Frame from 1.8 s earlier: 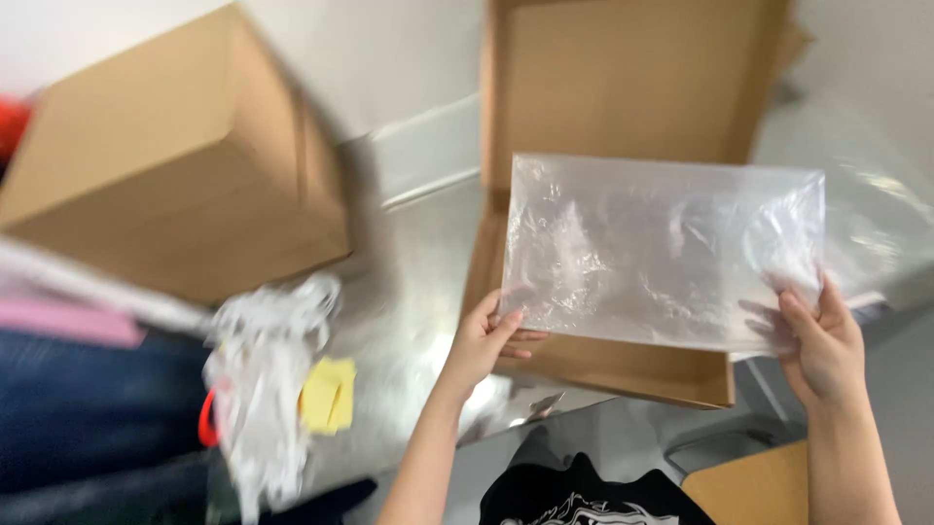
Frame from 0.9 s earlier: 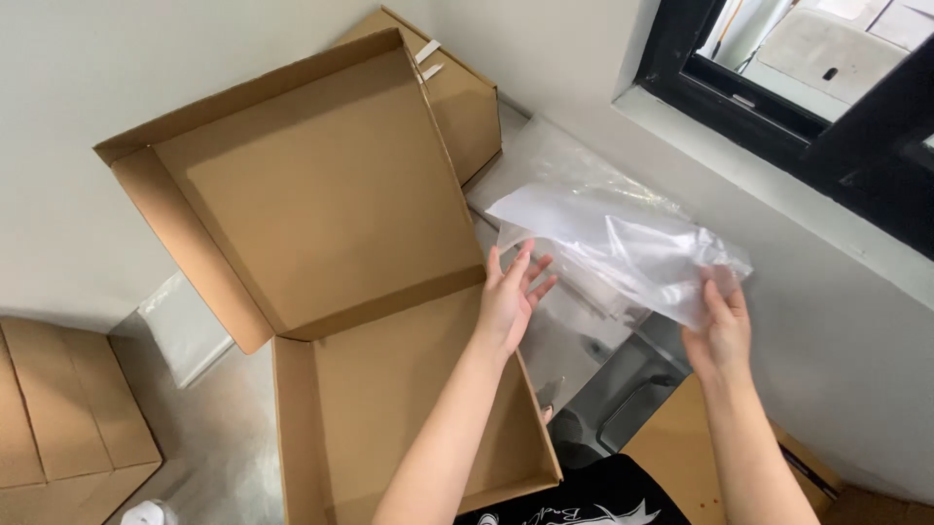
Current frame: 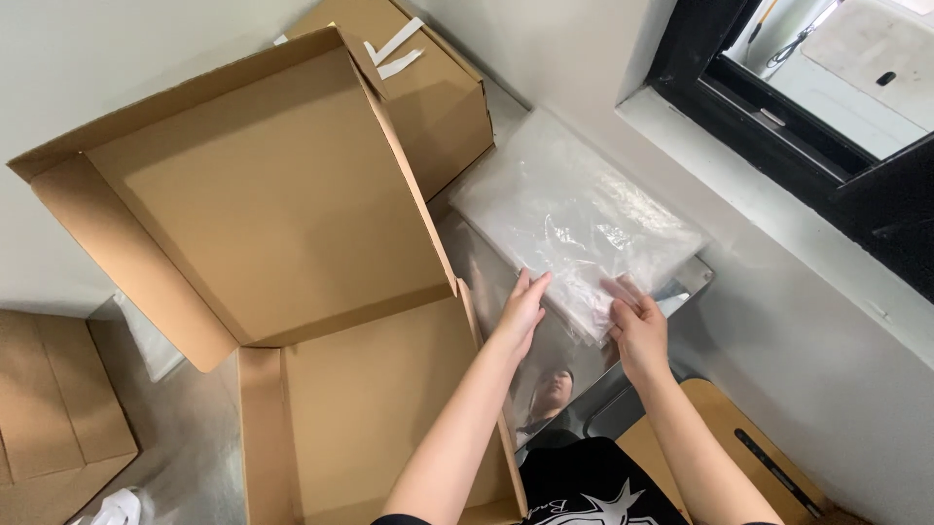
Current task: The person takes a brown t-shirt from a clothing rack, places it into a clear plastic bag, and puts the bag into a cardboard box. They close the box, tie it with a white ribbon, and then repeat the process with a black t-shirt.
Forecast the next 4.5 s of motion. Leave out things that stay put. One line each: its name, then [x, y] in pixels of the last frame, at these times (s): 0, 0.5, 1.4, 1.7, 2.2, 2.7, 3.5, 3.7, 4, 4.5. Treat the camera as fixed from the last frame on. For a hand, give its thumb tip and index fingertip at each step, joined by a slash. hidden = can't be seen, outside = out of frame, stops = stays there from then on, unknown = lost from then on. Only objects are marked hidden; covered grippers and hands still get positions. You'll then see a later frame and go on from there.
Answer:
clear plastic bag: [579, 227] [548, 244] stops
plain cardboard mailer box: [321, 314] [321, 314] [321, 314] [345, 350] [335, 386] [334, 466] [356, 414] [358, 413] [338, 433] [257, 509]
left hand: [550, 274]/[522, 270] [542, 309]/[526, 301] [214, 492]/[217, 471] [227, 524]/[222, 510] outside/[229, 516] outside/[234, 503] [256, 522]/[261, 483] outside/[261, 484] outside/[211, 501] outside
right hand: [613, 301]/[619, 281] [625, 329]/[651, 306] [424, 228]/[442, 208] [430, 200]/[442, 227] [448, 294]/[456, 330] [463, 413]/[467, 360] [520, 450]/[500, 450] [508, 449]/[496, 456] [502, 472]/[482, 420] [447, 510]/[447, 440]

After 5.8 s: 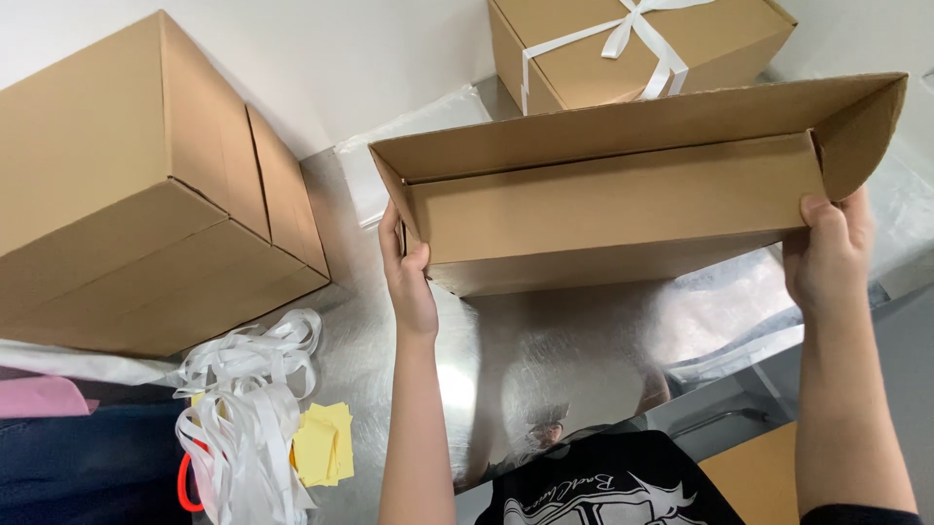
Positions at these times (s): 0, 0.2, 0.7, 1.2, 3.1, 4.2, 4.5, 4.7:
plain cardboard mailer box: [613, 197] [617, 195] [611, 192] [610, 205] [407, 208] [94, 123] [88, 113] [88, 113]
left hand: [420, 248]/[399, 195] [423, 247]/[398, 188] [427, 241]/[402, 180] [412, 277]/[405, 194] outside [42, 311]/outside [66, 302]/outside [97, 305]/[16, 259]
right hand: [809, 210]/[811, 160] [803, 204]/[808, 151] [797, 205]/[803, 147] [799, 206]/[811, 136] [670, 398]/[687, 246] [169, 193]/[100, 148] [191, 211]/[132, 203] [208, 231]/[175, 210]

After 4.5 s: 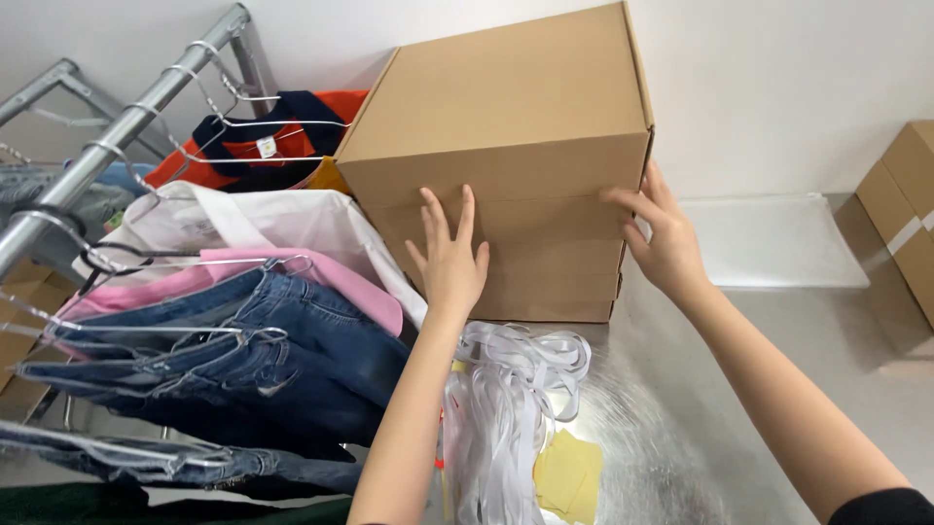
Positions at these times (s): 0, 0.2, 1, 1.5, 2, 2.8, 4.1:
cardboard gift box with ribbon: outside outside outside outside outside [915, 349] [850, 407]
white ribbon: outside outside outside outside outside [926, 340] [843, 399]
yellow sticky note: hidden hidden outside outside outside outside [844, 329]
left hand: [483, 247]/[467, 189] [509, 260]/[480, 203] outside outside outside [737, 414]/[747, 423] [712, 414]/[660, 383]
right hand: [624, 217]/[601, 195] [609, 237]/[599, 211] outside outside outside outside [858, 339]/[873, 345]

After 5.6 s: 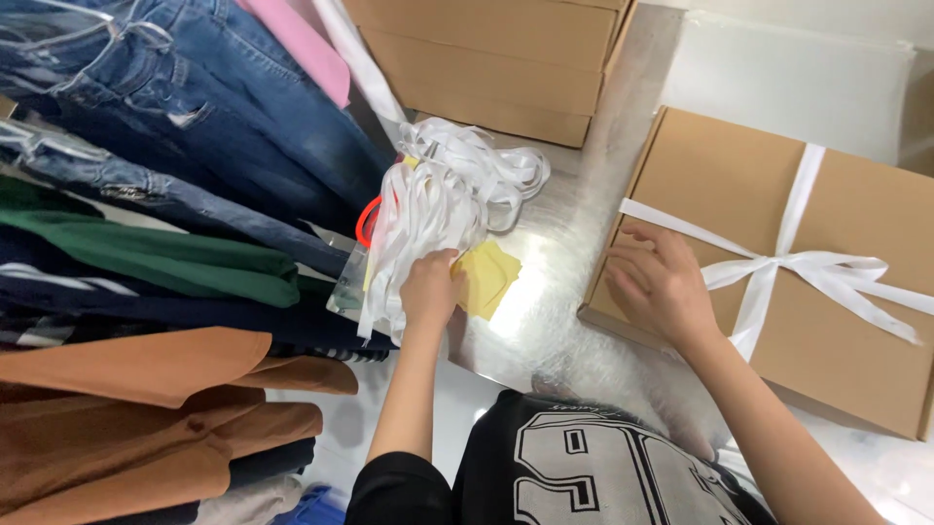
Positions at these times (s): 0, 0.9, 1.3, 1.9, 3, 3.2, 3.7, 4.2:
white ribbon: [778, 262] [770, 263] [774, 264] [782, 262] [730, 239] [718, 241] [698, 219] [688, 212]
yellow sticky note: [470, 271] [491, 275] stops
left hand: [460, 277]/[455, 256] [714, 324]/[702, 313] [634, 240]/[623, 246] [587, 200]/[582, 177] [589, 149]/[592, 130] [633, 206]/[633, 190] [672, 266]/[671, 230] [669, 266]/[667, 230]
right hand: [613, 266]/[611, 252] [787, 290]/[806, 293] [874, 296]/[880, 304] [913, 315]/[919, 310] [811, 249]/[824, 235] [794, 233]/[800, 232] [790, 151]/[785, 159] [823, 119]/[799, 119]

